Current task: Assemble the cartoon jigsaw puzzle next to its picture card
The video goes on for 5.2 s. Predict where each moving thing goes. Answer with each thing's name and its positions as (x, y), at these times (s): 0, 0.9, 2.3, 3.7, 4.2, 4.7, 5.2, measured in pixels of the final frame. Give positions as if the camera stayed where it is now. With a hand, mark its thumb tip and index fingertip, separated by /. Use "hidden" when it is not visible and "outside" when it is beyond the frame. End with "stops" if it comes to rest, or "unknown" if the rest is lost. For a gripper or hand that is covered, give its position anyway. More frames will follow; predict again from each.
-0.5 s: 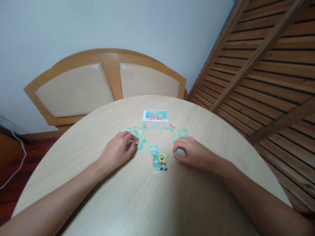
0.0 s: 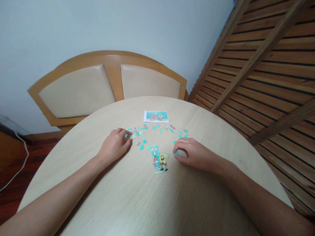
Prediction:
teal and yellow puzzle piece: hidden (181, 142) (180, 143) (178, 145) (176, 144) (167, 157) (166, 159)
left hand: (131, 139)/(131, 136) (135, 139)/(134, 134) (154, 177)/(165, 168) stops
right hand: (175, 155)/(174, 154) (191, 135)/(184, 131) (180, 143)/(180, 143) (178, 146)/(179, 143) (178, 146)/(174, 143) (168, 158)/(166, 159) (168, 160)/(165, 159)

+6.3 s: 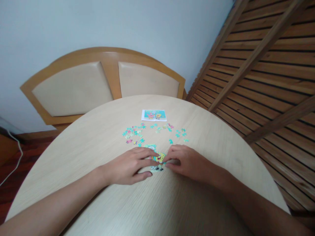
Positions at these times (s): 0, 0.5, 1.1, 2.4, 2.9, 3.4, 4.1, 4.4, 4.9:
teal puzzle piece: (184, 130) (184, 130) (184, 130) (172, 160) (171, 160) (171, 161) (168, 160) stops
right hand: (168, 163)/(163, 164) (188, 139)/(185, 142) (189, 134)/(183, 128) (177, 160)/(172, 157) (177, 161)/(171, 158) (176, 164)/(173, 160) (171, 162)/(168, 159) (171, 162)/(168, 160) (167, 163)/(166, 163)

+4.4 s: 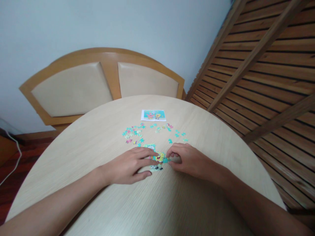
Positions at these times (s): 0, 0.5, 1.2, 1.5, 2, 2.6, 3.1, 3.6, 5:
yellow and purple puzzle piece: (135, 142) (135, 142) (135, 142) (135, 142) (135, 142) (135, 142) (135, 142) (135, 142) (138, 156)
right hand: (171, 162)/(168, 159) (166, 162)/(165, 162) (186, 139)/(182, 140) (191, 134)/(187, 134) (186, 136)/(184, 136) (186, 137)/(185, 136) (186, 137)/(184, 136) (186, 137)/(184, 136) (164, 169)/(156, 163)

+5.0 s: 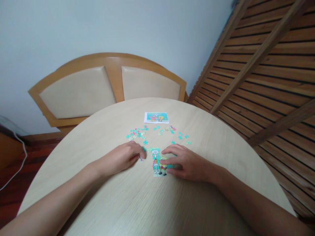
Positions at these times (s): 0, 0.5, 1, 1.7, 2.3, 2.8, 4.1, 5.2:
yellow and purple puzzle piece: (142, 158) (143, 162) (146, 166) (150, 169) (151, 169) (150, 170) (145, 169) (146, 175)
left hand: (141, 155)/(145, 161) (145, 163)/(145, 162) (145, 171)/(147, 165) (149, 173)/(149, 169) (152, 173)/(151, 170) (150, 176)/(150, 170) (142, 172)/(144, 170) (147, 178)/(148, 176)

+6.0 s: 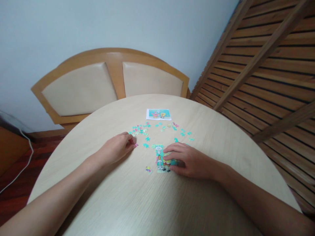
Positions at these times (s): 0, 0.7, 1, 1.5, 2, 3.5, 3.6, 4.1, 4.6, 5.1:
pink puzzle piece: (135, 145) (151, 159) (154, 162) (153, 161) (154, 162) stops
left hand: (135, 145)/(134, 146) (151, 157)/(152, 161) (154, 160)/(154, 163) (152, 160)/(152, 164) (152, 166)/(152, 163) (154, 165)/(157, 165) (153, 164)/(156, 164) (154, 165)/(154, 163) (152, 161)/(151, 161) (148, 157)/(147, 159)

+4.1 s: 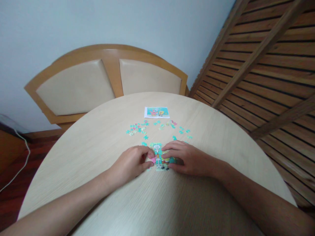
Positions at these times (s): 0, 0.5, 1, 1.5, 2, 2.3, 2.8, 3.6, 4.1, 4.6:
partly assembled cartoon puzzle: (160, 157) (160, 157) (160, 157) (160, 157) (164, 158) (168, 159) stops
pink puzzle piece: (153, 160) (153, 161) (153, 161) (153, 161) (157, 162) (161, 162) stops
pink and teal puzzle piece: (173, 123) (173, 123) (173, 123) (173, 123) (173, 123) (173, 123) (173, 121) (165, 127) (160, 150) (158, 154)
left hand: (153, 163)/(153, 162) (151, 159)/(150, 159) (147, 156)/(145, 158) (153, 158)/(152, 154) (156, 160)/(156, 157) (160, 160)/(161, 155) (158, 154)/(161, 149) (157, 149)/(159, 145) (158, 149)/(160, 150) (156, 155)/(161, 157)
right hand: (169, 165)/(162, 160) (169, 166)/(162, 160) (169, 165)/(162, 160) (169, 165)/(162, 160) (169, 163)/(165, 160) (176, 136)/(172, 130) (173, 120)/(171, 119) (165, 128)/(163, 127) (159, 151)/(160, 150) (162, 166)/(160, 154)

